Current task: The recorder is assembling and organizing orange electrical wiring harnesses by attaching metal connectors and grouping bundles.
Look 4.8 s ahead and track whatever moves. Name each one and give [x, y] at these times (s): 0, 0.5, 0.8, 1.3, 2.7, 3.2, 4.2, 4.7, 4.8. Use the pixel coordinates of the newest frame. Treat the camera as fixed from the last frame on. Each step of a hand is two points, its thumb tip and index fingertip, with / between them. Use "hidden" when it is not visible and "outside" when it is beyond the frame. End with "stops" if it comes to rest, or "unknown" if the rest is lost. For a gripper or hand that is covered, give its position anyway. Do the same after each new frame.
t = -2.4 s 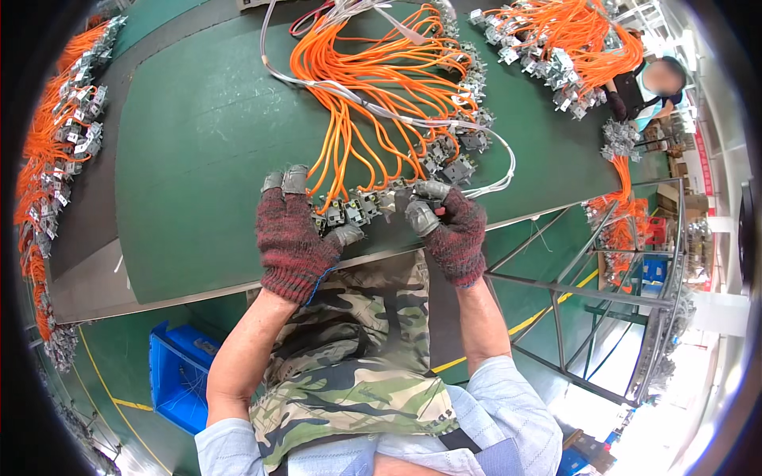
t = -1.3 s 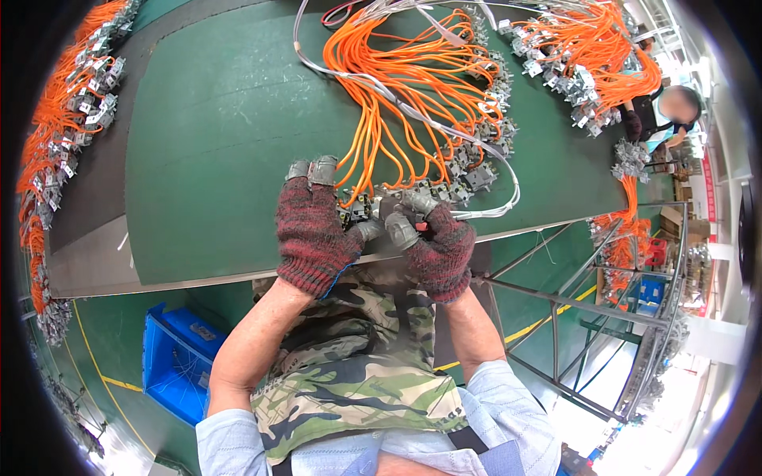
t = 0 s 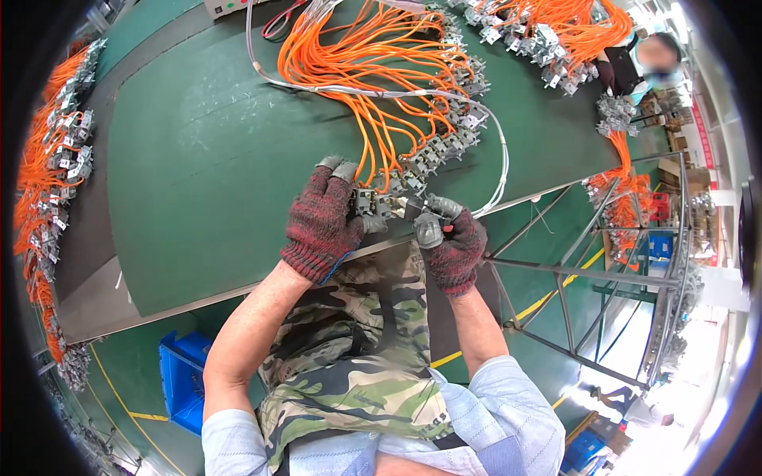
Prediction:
test plug with white cable: [413, 209] [397, 210] [393, 210] [391, 203] [201, 226] [242, 254] stops
tied bundle of orange wire harnesses: [375, 83] [373, 81] [371, 77] [367, 78] [382, 65] [374, 50] [472, 30] [628, 101] [633, 106]
left hand: [370, 219]/[349, 164] [361, 220]/[351, 163] [353, 218]/[353, 166] [364, 219]/[352, 177] [364, 218]/[358, 173] [360, 213]/[346, 166] [419, 259]/[438, 230] [466, 221]/[470, 203] [453, 201]/[458, 183]
right hand: [419, 217]/[430, 198] [398, 220]/[409, 198] [396, 221]/[402, 200] [396, 209]/[408, 188] [216, 233]/[203, 222] [339, 44]/[379, 29] outside [627, 84]/[625, 92] [639, 93]/[637, 98]

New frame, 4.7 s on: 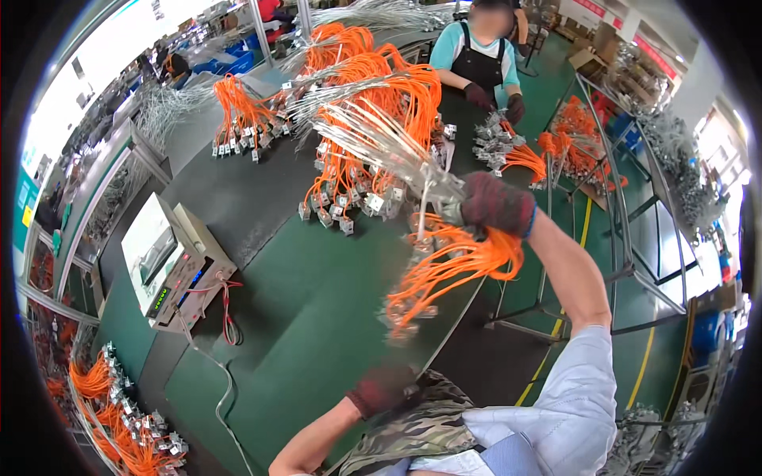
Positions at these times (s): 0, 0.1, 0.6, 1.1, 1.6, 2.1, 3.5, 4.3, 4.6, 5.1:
tied bundle of orange wire harnesses: [458, 232] [472, 213] [491, 182] [370, 213] [239, 86] [220, 125] stops
thick bundle of orange wire harnesses: hidden hidden hidden hidden hidden hidden [137, 467] [138, 475] outside outside
left hand: [411, 387]/[409, 372] [400, 375]/[398, 360] [380, 347]/[377, 332] [388, 349]/[385, 330] [395, 345]/[394, 332] [399, 345]/[401, 340] unknown
right hand: [449, 214]/[455, 213] [471, 189]/[475, 188] [497, 173]/[496, 168] [360, 89]/[362, 91] [207, 3]/[213, 12] [240, 147]/[247, 118] [197, 407]/[197, 402] [128, 465]/[126, 460] outside/[133, 469] outside/[164, 472]

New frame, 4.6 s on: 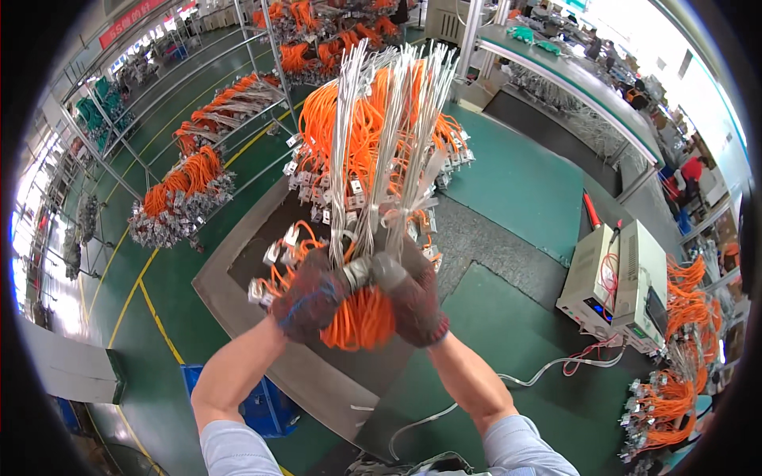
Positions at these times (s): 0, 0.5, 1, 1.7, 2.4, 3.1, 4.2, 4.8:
thick bundle of orange wire harnesses: [361, 274] [434, 404] [452, 446] [469, 441] [459, 418] [465, 425] [462, 434] [459, 439]
left hand: [371, 265]/[377, 244] [446, 385]/[447, 367] [457, 443]/[454, 418] [427, 420]/[434, 397] [346, 280]/[344, 273] [495, 290]/[473, 256] [401, 292]/[413, 275] [510, 338]/[506, 318]
right hand: [379, 260]/[369, 227] [452, 368]/[431, 340] [467, 450]/[435, 414] [490, 444]/[467, 419] [465, 415]/[441, 386] [462, 412]/[432, 389] [445, 435]/[422, 413] [442, 426]/[424, 406]

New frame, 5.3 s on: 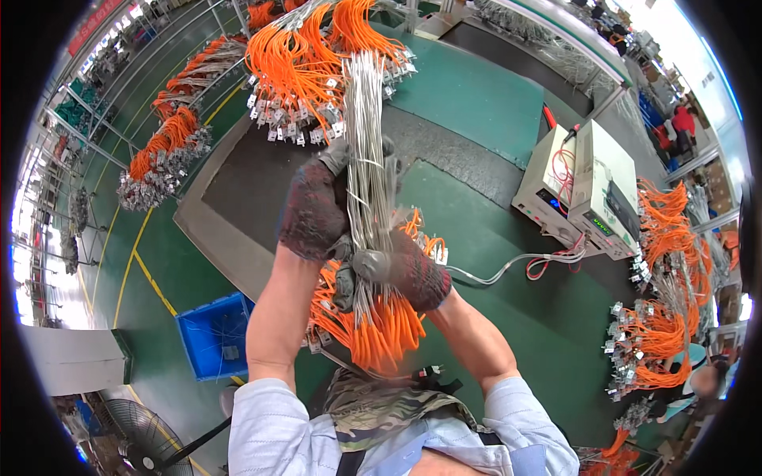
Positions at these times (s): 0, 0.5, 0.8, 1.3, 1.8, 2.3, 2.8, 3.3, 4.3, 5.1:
thick bundle of orange wire harnesses: [375, 292] [445, 305] [516, 274] [583, 335] [593, 382] [565, 394] [607, 397] [576, 347] [532, 345] [546, 329]
left hand: [346, 143]/[377, 135] [257, 134]/[281, 101] [425, 307]/[426, 280] [518, 363]/[528, 340] [483, 381]/[502, 368] [530, 337]/[543, 320] [481, 363]/[498, 344] [396, 305]/[404, 267] [543, 301]/[546, 278] [564, 259]/[565, 241]
right hand: [359, 262]/[340, 250] [587, 179]/[562, 177] [640, 227]/[631, 211] [678, 323]/[670, 322] [670, 393]/[673, 385] [657, 426]/[661, 415] [672, 418]/[681, 400] [567, 303]/[567, 285] [511, 421]/[544, 418] [423, 384]/[437, 377]

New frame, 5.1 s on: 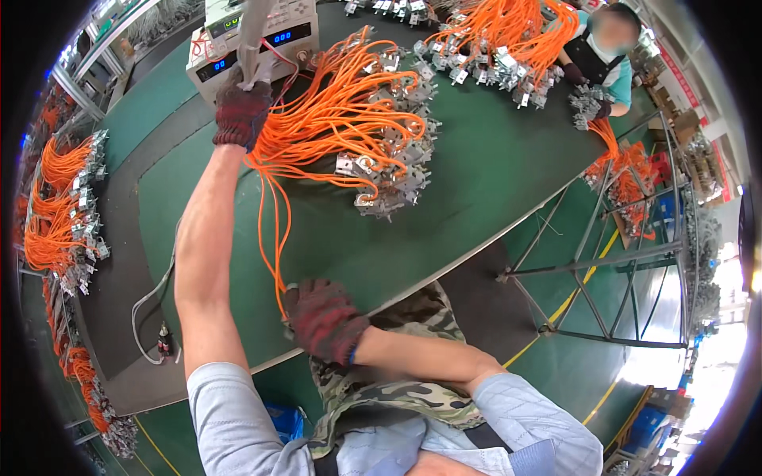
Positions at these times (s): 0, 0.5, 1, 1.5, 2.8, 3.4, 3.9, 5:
thick bundle of orange wire harnesses: [321, 131] [303, 136] [312, 130] [312, 155] [317, 149] [311, 155] [316, 151] [309, 150]
left hand: [259, 78]/[248, 71] [239, 102]/[216, 96] [367, 183]/[315, 163] [328, 259]/[324, 254] [343, 236]/[320, 210] [341, 210]/[328, 190] [342, 206]/[336, 199] [331, 223]/[326, 211]
right hand: [302, 318]/[306, 297] [377, 198]/[402, 141] [380, 181]/[387, 133] [372, 243]/[371, 200] [372, 256]/[388, 235] [377, 256]/[384, 232] [353, 273]/[360, 223] [354, 245]/[356, 211]

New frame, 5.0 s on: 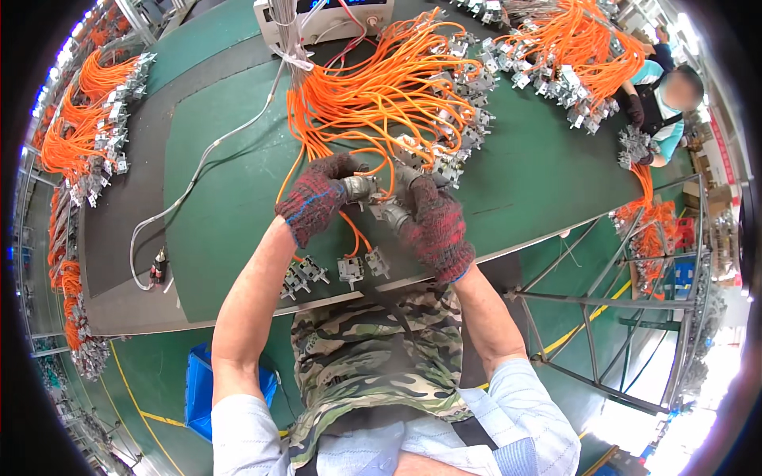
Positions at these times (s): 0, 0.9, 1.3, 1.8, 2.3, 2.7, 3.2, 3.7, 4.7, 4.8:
thick bundle of orange wire harnesses: [369, 105] [366, 105] [368, 101] [377, 111] [377, 108] [384, 103] [369, 116] [371, 123] [374, 117] [371, 111]
left hand: [372, 183]/[369, 172] [370, 222]/[373, 196] [343, 184]/[353, 139] [378, 206]/[383, 183] [385, 204]/[375, 180] [426, 162]/[418, 144] [353, 223]/[344, 206] [359, 241]/[342, 244] [347, 241]/[356, 190] [348, 238]/[361, 188]
right hand: [390, 212]/[401, 178] [375, 226]/[382, 177] [379, 225]/[390, 189] [399, 254]/[397, 236] [445, 210]/[483, 155] [418, 183]/[437, 146] [378, 241]/[385, 219] [420, 253]/[427, 224] [389, 272]/[385, 240] [411, 253]/[421, 207]

